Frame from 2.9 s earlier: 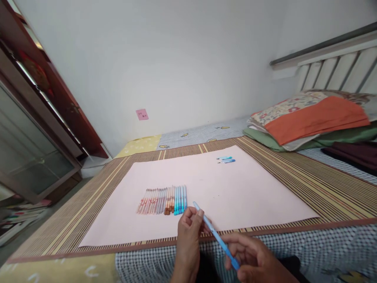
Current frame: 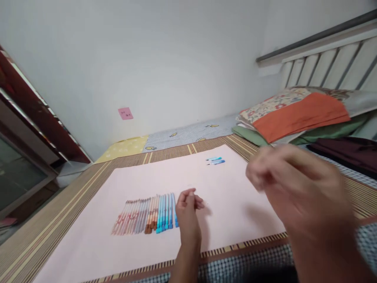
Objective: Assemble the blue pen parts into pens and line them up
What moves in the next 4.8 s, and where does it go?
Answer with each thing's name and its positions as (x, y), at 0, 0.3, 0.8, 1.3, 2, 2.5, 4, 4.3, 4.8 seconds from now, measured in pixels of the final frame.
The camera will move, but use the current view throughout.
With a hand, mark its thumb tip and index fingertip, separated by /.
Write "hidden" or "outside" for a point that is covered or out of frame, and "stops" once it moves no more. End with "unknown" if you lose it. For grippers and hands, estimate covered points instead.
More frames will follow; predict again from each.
light blue pen front barrel: (217, 161) (217, 161) (216, 164) (216, 167) (214, 172) (209, 183) (189, 190) (191, 192) (187, 189)
white pen refill: (213, 164) (213, 164) (214, 165) (214, 168) (213, 172) (207, 183) (204, 187) stops
blue pen upper barrel: (220, 163) (220, 163) (218, 163) (219, 167) (216, 172) (210, 183) (209, 186) (211, 190) (212, 190)
right hand: (276, 186)/(267, 193) (225, 157)/(222, 158) (223, 165)/(219, 164) (222, 168)/(219, 169) (218, 174)/(216, 173) (214, 185)/(211, 185) (210, 193)/(212, 196) (215, 198)/(213, 198) (211, 215)/(209, 213)

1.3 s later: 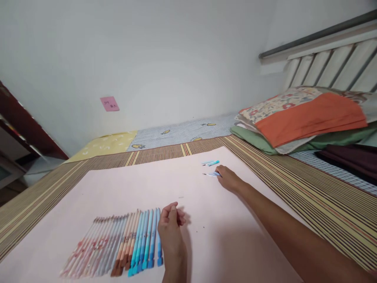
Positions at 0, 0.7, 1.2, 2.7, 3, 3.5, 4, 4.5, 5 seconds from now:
light blue pen front barrel: (214, 174) (211, 180) (205, 196) (179, 209) (181, 211) (176, 206) (181, 207) (186, 207) (173, 207)
white pen refill: (211, 175) (209, 180) (202, 195) (199, 204) (200, 205) (198, 206) (198, 206) (201, 205) (202, 205)
blue pen upper barrel: (218, 175) (213, 182) (206, 198) (206, 214) (208, 216) (209, 224) stops
small metal pen spring: hidden hidden hidden (202, 217) (202, 217) (199, 212) (197, 207) (194, 204) hidden
left hand: (177, 204)/(176, 205) (162, 204)/(162, 203) (158, 204)/(158, 203) (182, 206)/(180, 208) (181, 205)/(179, 206) (171, 205)/(173, 207) (176, 206)/(178, 207) (181, 206)/(183, 208) (174, 206)/(173, 207)
right hand: (220, 175)/(217, 176) (215, 182)/(213, 181) (210, 197)/(207, 197) (207, 210)/(209, 215) (213, 216)/(210, 216) (206, 241)/(204, 240) (200, 211)/(199, 213) (198, 204)/(195, 207) (215, 200)/(210, 200)

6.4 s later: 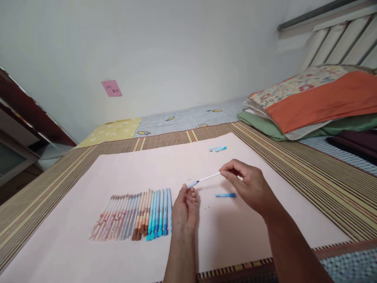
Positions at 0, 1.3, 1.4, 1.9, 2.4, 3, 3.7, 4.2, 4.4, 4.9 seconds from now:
light blue pen front barrel: (191, 186) (216, 201) (216, 202) (217, 200) (217, 199) (218, 199) (216, 199) (211, 198) (212, 198) (209, 195)
white pen refill: (210, 177) (220, 182) (220, 181) (218, 178) (219, 178) (217, 178) (217, 177) (212, 180) stops
left hand: (186, 185)/(188, 188) (217, 199)/(222, 201) (216, 198)/(223, 201) (217, 196)/(224, 200) (221, 199)/(217, 200) (217, 193)/(226, 198) (216, 192)/(222, 198) (212, 190)/(218, 196) (213, 190)/(219, 196) (209, 189)/(217, 195)
right hand: (223, 171)/(223, 176) (218, 169)/(220, 175) (218, 168)/(219, 175) (218, 165)/(214, 171) (216, 165)/(220, 174) (215, 165)/(215, 176) (215, 166)/(214, 175) (210, 172)/(209, 180) (211, 169)/(209, 179) (209, 173)/(209, 181)

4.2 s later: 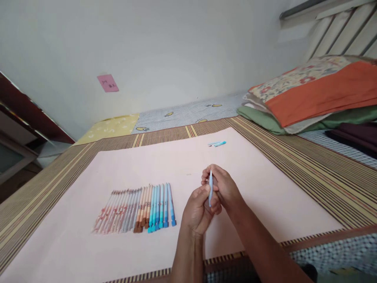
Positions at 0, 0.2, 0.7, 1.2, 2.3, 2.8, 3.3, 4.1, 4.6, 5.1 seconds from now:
light blue pen front barrel: (210, 192) (211, 192) (208, 189) (204, 182) (189, 180) (188, 186) (191, 185) (174, 184) (172, 184) (184, 176)
white pen refill: (211, 174) (211, 173) (209, 175) (213, 170) (203, 172) (208, 174) (209, 175) (210, 173) (214, 174) hidden
left hand: (211, 184)/(217, 189) (212, 184)/(217, 190) (208, 183)/(216, 188) (208, 181)/(206, 181) (191, 177)/(189, 176) (187, 181)/(188, 186) (195, 187)/(195, 182) (172, 179)/(173, 183) (176, 181)/(178, 183) (182, 184)/(181, 183)
right hand: (209, 166)/(208, 174) (210, 164)/(208, 173) (208, 167)/(208, 175) (216, 160)/(213, 168) (209, 164)/(207, 169) (215, 163)/(215, 168) (213, 164)/(212, 169) (217, 162)/(215, 167) (221, 159)/(216, 163) unknown

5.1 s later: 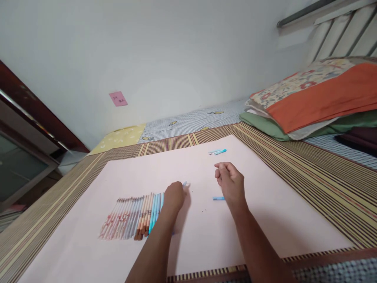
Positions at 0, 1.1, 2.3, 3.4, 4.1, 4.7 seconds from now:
light blue pen front barrel: (184, 185) (178, 186) (187, 186) (193, 189) (174, 184) (173, 184)
white pen refill: hidden (210, 180) (201, 176) (197, 181) (207, 171) (207, 178)
left hand: (182, 192)/(182, 191) (188, 181)/(188, 185) (190, 188)/(192, 188) (190, 193)/(197, 192) (180, 183)/(177, 183) (172, 183)/(171, 182)

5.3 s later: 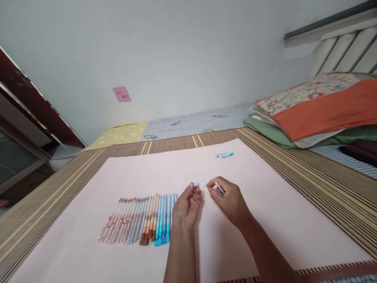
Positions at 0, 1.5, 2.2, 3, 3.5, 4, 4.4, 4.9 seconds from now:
light blue pen front barrel: (195, 186) (204, 187) (205, 185) (219, 201) (215, 201) (210, 201) (197, 195) (193, 194)
white pen refill: (220, 188) (229, 187) (225, 177) (221, 186) (212, 184) (203, 182) (197, 180) (192, 179)
left hand: (193, 184)/(192, 184) (201, 185)/(202, 186) (202, 185)/(203, 185) (219, 190)/(225, 194) (219, 188)/(220, 194) (214, 187)/(214, 195) (200, 182)/(204, 188) (195, 181)/(199, 185)
right hand: (212, 188)/(209, 190) (236, 167)/(225, 174) (241, 166)/(229, 174) (217, 174)/(211, 184) (212, 177)/(211, 181) (209, 182)/(206, 189) (223, 176)/(217, 173) (233, 204)/(230, 202)

